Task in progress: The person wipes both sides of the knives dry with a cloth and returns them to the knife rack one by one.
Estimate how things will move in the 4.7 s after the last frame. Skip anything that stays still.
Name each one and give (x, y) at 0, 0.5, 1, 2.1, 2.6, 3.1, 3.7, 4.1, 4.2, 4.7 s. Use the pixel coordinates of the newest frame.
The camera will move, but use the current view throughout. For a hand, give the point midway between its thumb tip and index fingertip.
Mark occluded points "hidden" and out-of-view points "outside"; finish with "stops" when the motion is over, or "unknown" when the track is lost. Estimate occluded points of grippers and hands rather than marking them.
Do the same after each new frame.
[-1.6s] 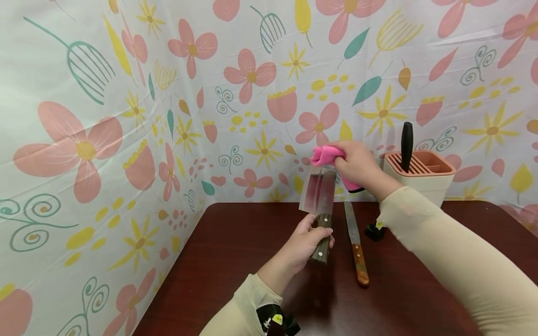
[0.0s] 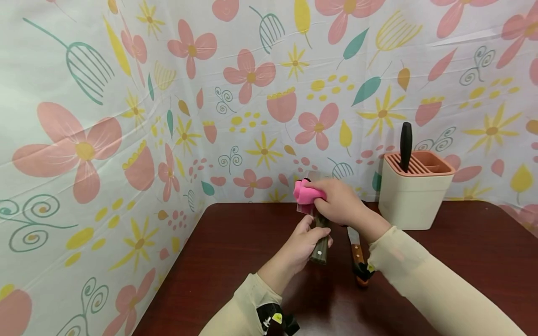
cleaver with dark wooden handle: (319, 213) (316, 216) (317, 220) (321, 207) (321, 208) (319, 209) (318, 210) (317, 213) (317, 214) (311, 190)
pink cloth: (308, 193) (308, 203) (311, 207) (328, 158) (318, 169) (315, 176) (318, 191) (322, 201) (324, 203) (327, 213)
left hand: (336, 226) (336, 222) (339, 226) (337, 227) (337, 224) (337, 223) (332, 218) (327, 213) (326, 212) (324, 210)
right hand: (320, 196) (320, 206) (322, 205) (337, 155) (329, 167) (326, 173) (327, 189) (329, 198) (330, 200) (333, 207)

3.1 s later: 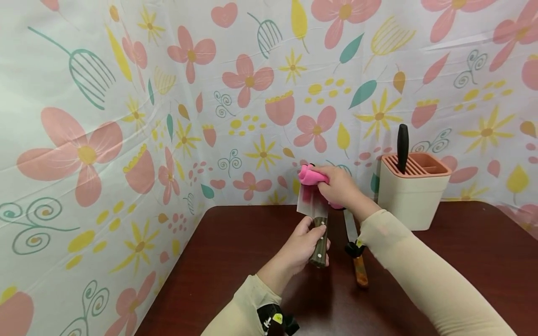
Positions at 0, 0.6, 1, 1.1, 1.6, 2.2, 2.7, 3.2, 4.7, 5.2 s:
cleaver with dark wooden handle: (318, 210) (317, 211) (316, 214) (315, 215) (309, 192) (304, 201) (302, 205) hidden (305, 198) (305, 201)
pink cloth: (314, 177) (317, 193) (320, 202) (322, 204) (325, 214) (321, 228) (318, 237) (320, 241) (328, 224) (323, 227)
left hand: (335, 224) (330, 219) (325, 214) (324, 213) (322, 211) (316, 216) (314, 215) unknown
right hand: (325, 174) (325, 190) (327, 199) (328, 201) (331, 208) (325, 224) (322, 231) (322, 236) (331, 214) (325, 221)

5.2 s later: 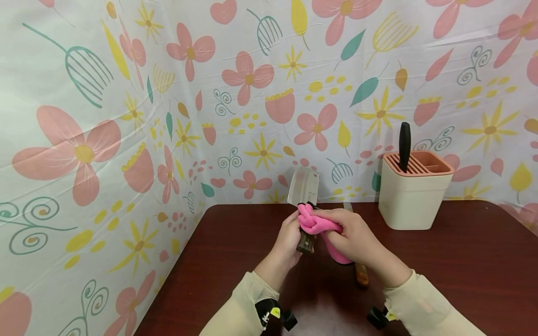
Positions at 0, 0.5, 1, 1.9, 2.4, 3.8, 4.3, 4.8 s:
pink cloth: (324, 227) (318, 236) (319, 243) (328, 254) (339, 221) (317, 236) (315, 245) (325, 248)
left hand: (319, 212) (313, 213) (307, 213) (310, 210) (316, 213) (313, 216) (308, 211) (311, 218)
right hand: (326, 221) (321, 231) (321, 238) (326, 244) (340, 212) (321, 229) (317, 239) (325, 239)

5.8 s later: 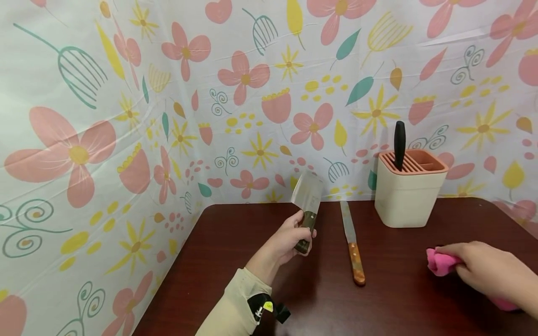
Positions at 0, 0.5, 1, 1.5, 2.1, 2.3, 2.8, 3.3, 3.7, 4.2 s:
cleaver with dark wooden handle: (309, 206) (317, 209) (325, 207) (321, 203) (320, 184) (323, 172) (346, 134) (379, 124) (380, 126) (385, 128)
pink cloth: (447, 264) (451, 274) (454, 276) (486, 286) stops
left hand: (322, 224) (326, 225) (320, 218) (315, 206) (311, 169) (317, 146) (344, 99) (378, 85) (382, 87) (394, 87)
right hand: (456, 258) (462, 271) (461, 272) (448, 246) (433, 178) (427, 177) stops

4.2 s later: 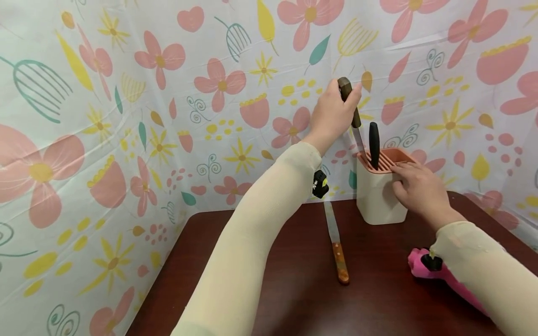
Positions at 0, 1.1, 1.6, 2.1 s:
cleaver with dark wooden handle: (356, 129) (369, 154) (369, 158) (369, 158)
left hand: (362, 90) (377, 119) (383, 134) (381, 137)

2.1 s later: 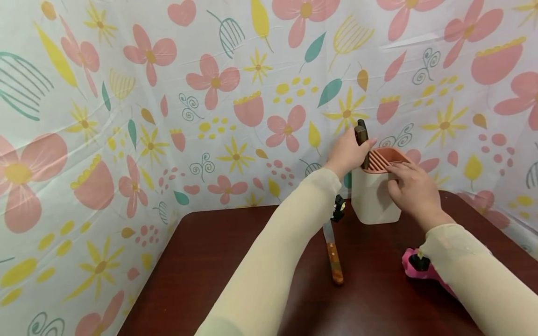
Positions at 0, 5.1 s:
pink cloth: (431, 273) (445, 271)
long knife with orange wooden handle: (330, 243) (320, 231)
left hand: (376, 136) (332, 235)
right hand: (397, 172) (430, 250)

